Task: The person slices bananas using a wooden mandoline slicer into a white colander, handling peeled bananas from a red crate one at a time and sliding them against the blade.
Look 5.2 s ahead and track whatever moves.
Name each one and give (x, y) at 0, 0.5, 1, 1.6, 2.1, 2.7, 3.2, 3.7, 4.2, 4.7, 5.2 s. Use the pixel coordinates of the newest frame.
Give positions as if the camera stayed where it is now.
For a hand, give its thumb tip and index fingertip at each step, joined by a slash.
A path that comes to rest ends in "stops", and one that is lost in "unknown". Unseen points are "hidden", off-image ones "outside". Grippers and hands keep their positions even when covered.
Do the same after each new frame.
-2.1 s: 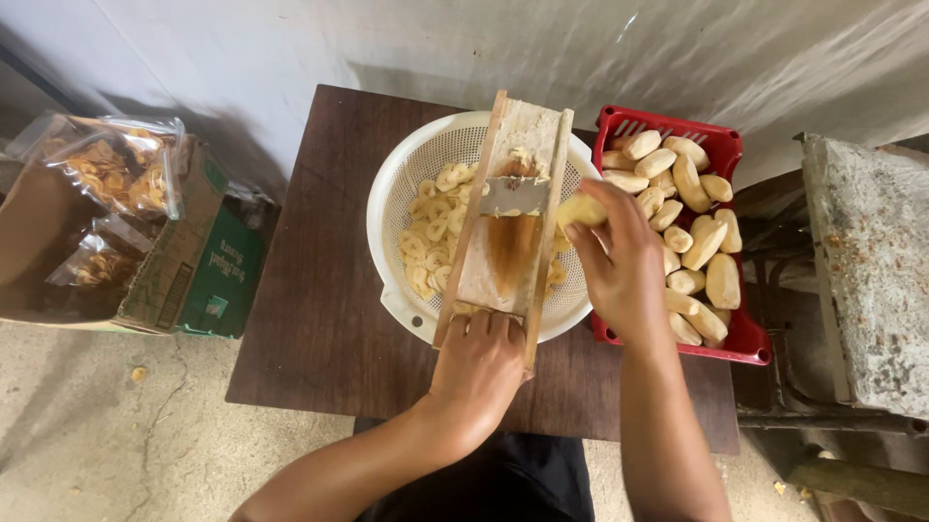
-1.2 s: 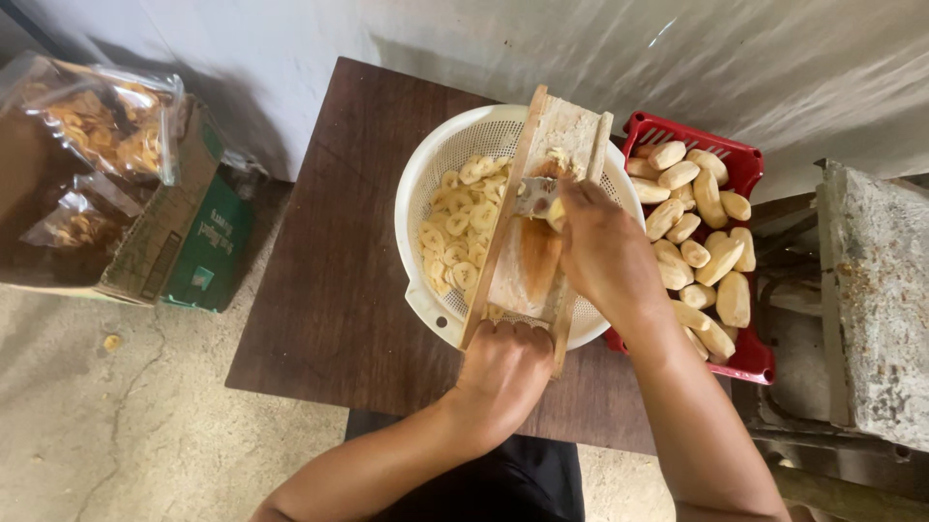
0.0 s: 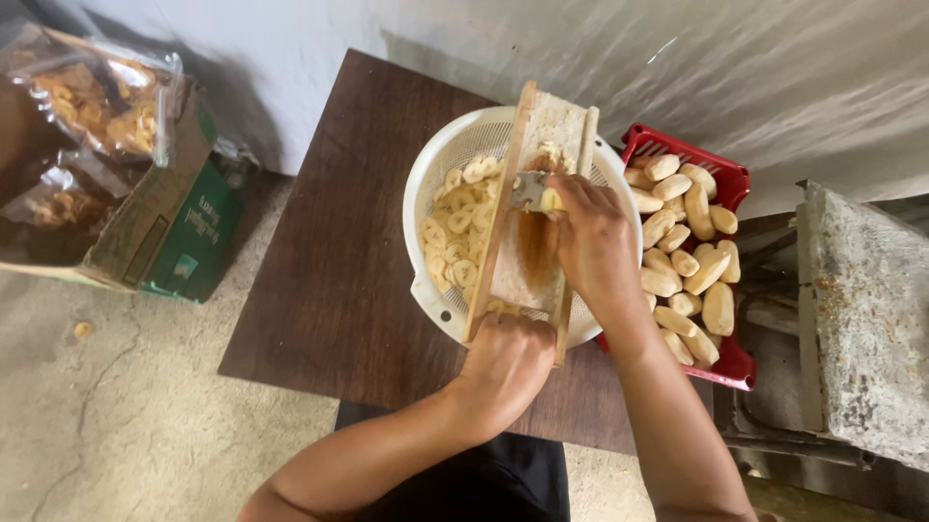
wooden mandoline slicer: (534, 222) (534, 222) (532, 217) (532, 214) (533, 213) (532, 224) (541, 209) (553, 170) (570, 198) (580, 200) (578, 192)
peeled banana piece: (553, 202) (554, 203) (554, 188) (540, 217) (539, 184) (555, 203) (643, 224) hidden hidden hidden hidden
left hand: (535, 348)/(531, 352) (526, 354)/(523, 354) (527, 345)/(524, 351) (531, 343)/(526, 347) (527, 338)/(524, 345) (529, 348)/(526, 350) (592, 357)/(548, 323) (463, 246)/(455, 272) (464, 281)/(454, 288) (474, 297)/(460, 298) (491, 302)/(466, 288)
right hand: (562, 214)/(556, 180) (562, 208)/(548, 174) (563, 206)/(568, 157) (545, 225)/(539, 182) (552, 198)/(547, 158) (560, 212)/(561, 163) (655, 227)/(657, 197) (570, 205)/(573, 186) (573, 214)/(576, 212) (556, 232)/(573, 218) (580, 233)/(592, 223)

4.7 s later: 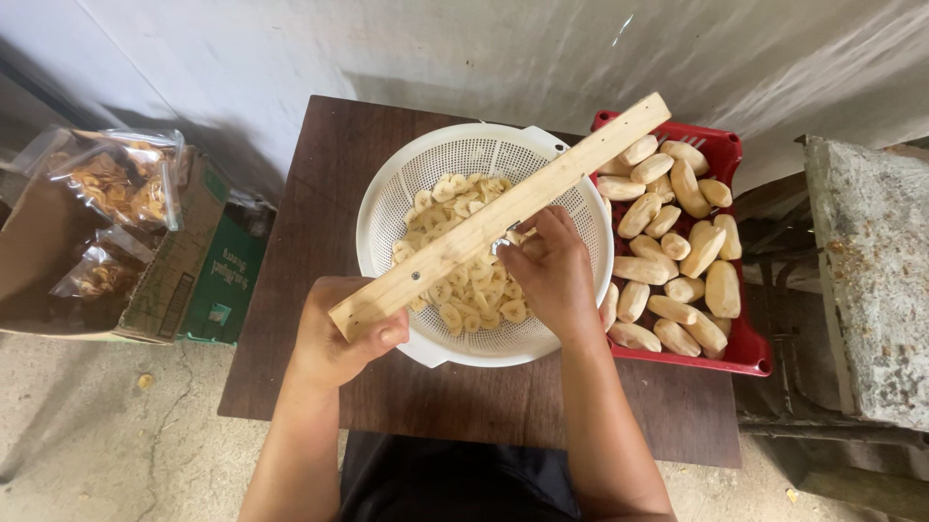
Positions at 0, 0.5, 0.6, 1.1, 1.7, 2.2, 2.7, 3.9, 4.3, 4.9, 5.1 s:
wooden mandoline slicer: (501, 216) (483, 211) (482, 212) (464, 208) (468, 228) (491, 235) stops
peeled banana piece: hidden hidden hidden hidden hidden (585, 226) hidden (497, 216) (489, 245) (487, 203) (481, 187)
left hand: (397, 332)/(398, 332) (399, 339)/(390, 324) (419, 344)/(400, 319) (451, 324)/(412, 310) (506, 359)/(456, 351) (498, 359)/(495, 358) stops
right hand: (501, 248)/(515, 231) (533, 243)/(544, 231) (540, 240)/(533, 223) (488, 285)/(479, 279) (572, 228)/(567, 219) (600, 214)/(608, 187) (480, 289)/(453, 259) (511, 221)/(482, 195) (491, 258)/(485, 216) (494, 217)/(485, 178) (484, 200)/(475, 158)

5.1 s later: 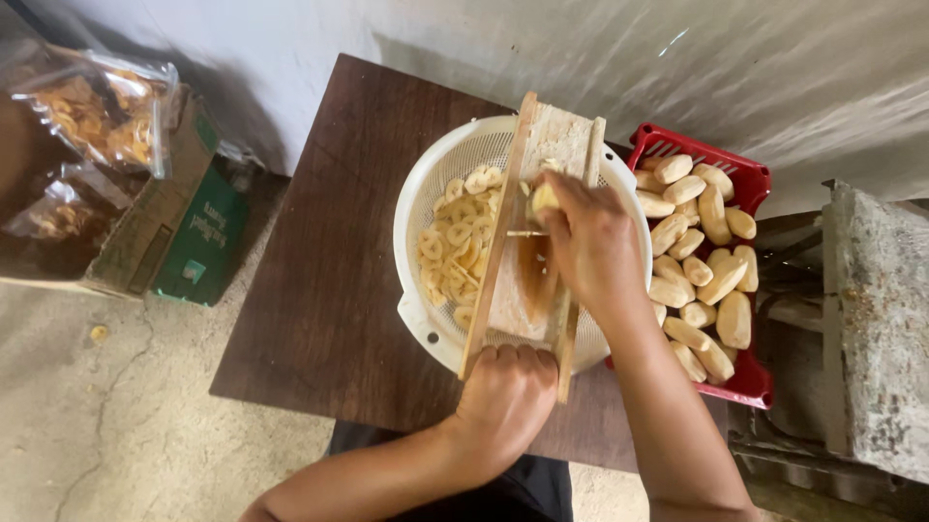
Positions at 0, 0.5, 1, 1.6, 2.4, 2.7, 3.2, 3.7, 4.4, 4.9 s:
peeled banana piece: (546, 200) (574, 220) (562, 220) (559, 236) (546, 236) (549, 184) (560, 252) (548, 181) (553, 230) (552, 248)
right hand: (546, 214)/(546, 169) (572, 239)/(591, 191) (558, 236)/(572, 193) (557, 246)/(570, 207) (542, 244)/(555, 208) (540, 189)/(557, 155) (552, 265)/(573, 230) (541, 188)/(556, 157) (547, 235)/(564, 206) (547, 256)/(561, 218)

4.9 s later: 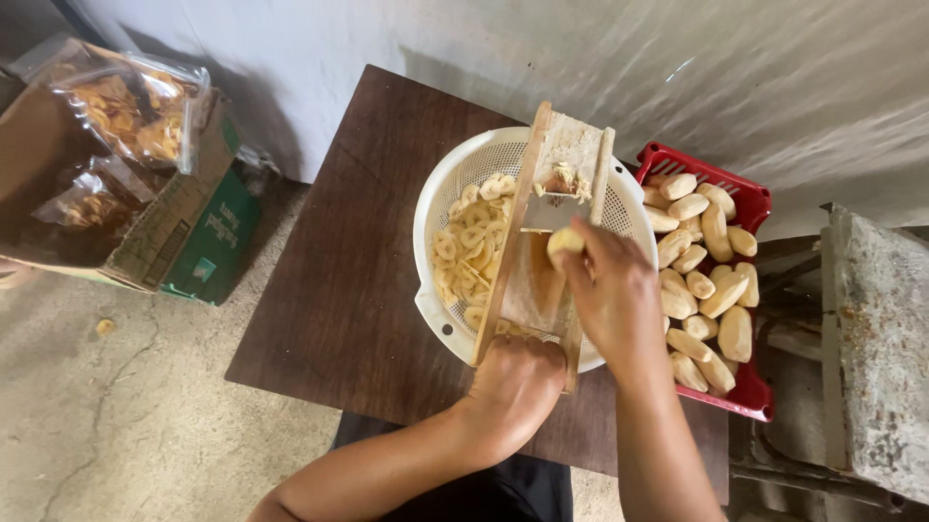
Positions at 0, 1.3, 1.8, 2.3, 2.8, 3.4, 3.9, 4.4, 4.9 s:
peeled banana piece: (565, 244) (557, 255) (572, 185) (608, 222) (545, 278) stops
right hand: (563, 249)/(578, 214) (551, 264)/(570, 232) (564, 192)/(584, 165) (602, 224)/(613, 191) (589, 224)/(588, 196) (572, 227)/(574, 209) (588, 236)/(594, 213) (574, 240)/(573, 215) (568, 230)/(572, 218)

